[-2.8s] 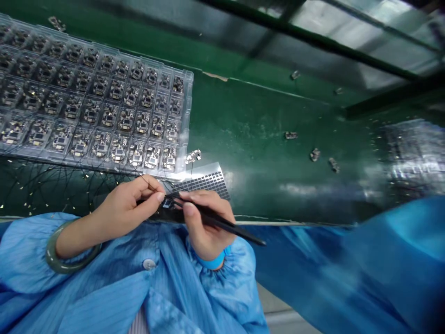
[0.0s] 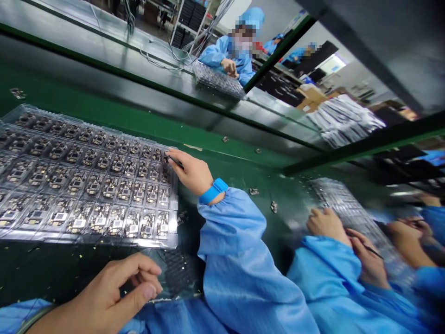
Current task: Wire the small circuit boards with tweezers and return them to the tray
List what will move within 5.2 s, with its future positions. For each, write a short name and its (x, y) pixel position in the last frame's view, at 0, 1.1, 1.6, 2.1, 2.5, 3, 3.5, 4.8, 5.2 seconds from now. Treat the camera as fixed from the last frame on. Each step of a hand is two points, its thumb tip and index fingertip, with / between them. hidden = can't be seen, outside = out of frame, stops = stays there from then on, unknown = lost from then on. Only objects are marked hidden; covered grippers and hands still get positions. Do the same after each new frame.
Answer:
black tweezers: (175, 161) (219, 131) (233, 178) (183, 265) (176, 253) (174, 264) (191, 262) (187, 274) (192, 279)
small circuit board: (225, 139) hidden (204, 168) (138, 269) (136, 265) (141, 273) (159, 263) (152, 266) (159, 270)
right hand: (169, 162)/(164, 156) (219, 134)/(221, 134) (213, 164)/(208, 172) (158, 254)/(146, 267) (147, 251)/(143, 254) (144, 267)/(143, 259) (162, 254)/(166, 241) (155, 260)/(163, 252) (166, 258)/(171, 252)

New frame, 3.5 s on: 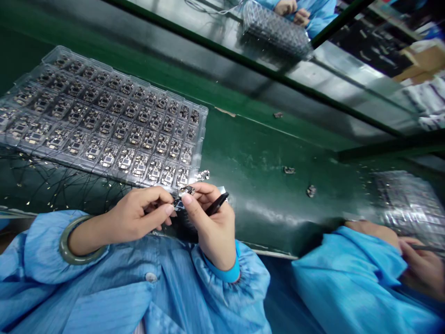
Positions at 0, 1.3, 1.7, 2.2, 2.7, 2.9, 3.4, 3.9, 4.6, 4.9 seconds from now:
black tweezers: (212, 207) (207, 216) (212, 220) (210, 222) (209, 222) (216, 225) (233, 228) (215, 227) (215, 225) (221, 232)
small circuit board: (182, 197) (177, 198) (183, 201) (183, 201) (182, 200) (181, 203) (180, 263) (174, 253) (174, 249) (175, 243)
left hand: (171, 207)/(171, 213) (165, 201)/(162, 208) (166, 202)/(167, 206) (165, 201)/(167, 202) (164, 199)/(165, 201) (161, 199)/(162, 203) (164, 241)/(162, 251) (162, 239)/(162, 247) (164, 237)/(161, 244) (165, 231)/(163, 239)
right hand: (184, 195)/(189, 187) (177, 199)/(184, 196) (188, 199)/(192, 197) (187, 199)/(194, 196) (185, 199)/(192, 197) (201, 202)/(203, 199) (244, 219)/(227, 220) (195, 216)/(199, 218) (196, 214)/(201, 213) (211, 220)/(213, 220)

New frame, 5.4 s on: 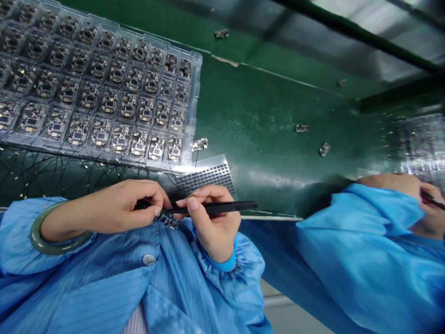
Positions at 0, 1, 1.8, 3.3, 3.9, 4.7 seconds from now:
black tweezers: (210, 208) (214, 220) (228, 205) (188, 256) (199, 235) (218, 187)
small circuit board: (168, 220) (166, 220) (176, 225) (164, 203) (166, 197) (175, 180)
left hand: (159, 207)/(157, 215) (158, 209)/(156, 215) (160, 213)/(163, 223) (152, 198)/(159, 192) (157, 201)/(168, 185) (154, 180)/(164, 184)
right hand: (189, 197)/(197, 194) (182, 207)/(190, 202) (282, 209)/(239, 203) (182, 218)/(166, 203) (177, 209)/(173, 198) (215, 183)/(223, 176)

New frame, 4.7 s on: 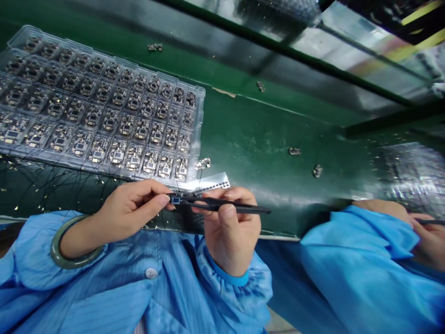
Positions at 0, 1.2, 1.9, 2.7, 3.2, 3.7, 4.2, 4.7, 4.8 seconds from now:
black tweezers: (224, 208) (245, 233) (236, 223) (232, 222) (231, 214) (223, 207) (221, 206) (219, 216) (219, 224)
small circuit board: (184, 199) (192, 217) (193, 219) (187, 219) (183, 209) (182, 206) (182, 205) (178, 206) (177, 208)
left hand: (165, 197)/(173, 201) (164, 225)/(182, 218) (166, 227)/(182, 220) (171, 218)/(183, 215) (165, 202)/(165, 212) (164, 199)/(163, 211) (167, 200)/(167, 209) (164, 198)/(163, 210) (162, 199)/(161, 211)
right hand: (222, 204)/(228, 197) (231, 219)/(251, 206) (227, 211)/(239, 197) (225, 212)/(243, 205) (221, 201)/(240, 195) (211, 194)/(226, 189) (209, 194)/(225, 187) (203, 203)/(220, 197) (202, 207)/(219, 199)

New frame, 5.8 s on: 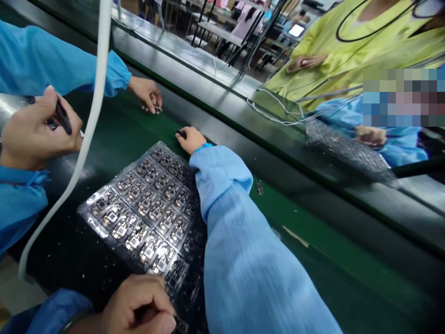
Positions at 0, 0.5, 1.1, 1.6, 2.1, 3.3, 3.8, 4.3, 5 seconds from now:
black tweezers: (181, 134) (161, 127) (129, 130) (196, 142) outside outside outside outside outside
small circuit board: (180, 325) hidden hidden outside outside outside outside outside outside
small circuit board: hidden hidden hidden (193, 137) hidden outside stops
left hand: (160, 311)/(172, 318) outside unknown
right hand: (177, 135)/(179, 134) (151, 129)/(155, 124) (130, 137)/(129, 129) (196, 148)/(198, 147) outside/(296, 312) outside outside outside outside

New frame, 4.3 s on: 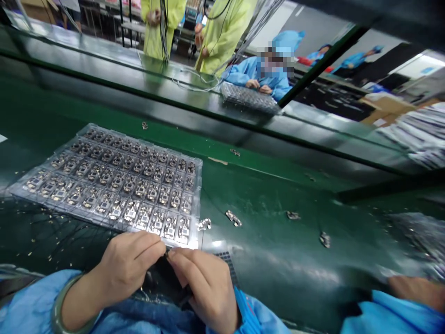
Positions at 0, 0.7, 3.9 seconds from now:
black tweezers: (186, 295) (202, 299) hidden
small circuit board: (168, 251) (170, 258) (142, 239)
left hand: (150, 247)/(164, 252) (158, 258)/(165, 256) (131, 241)/(136, 236)
right hand: (178, 266)/(166, 256) (182, 272)/(173, 265) unknown

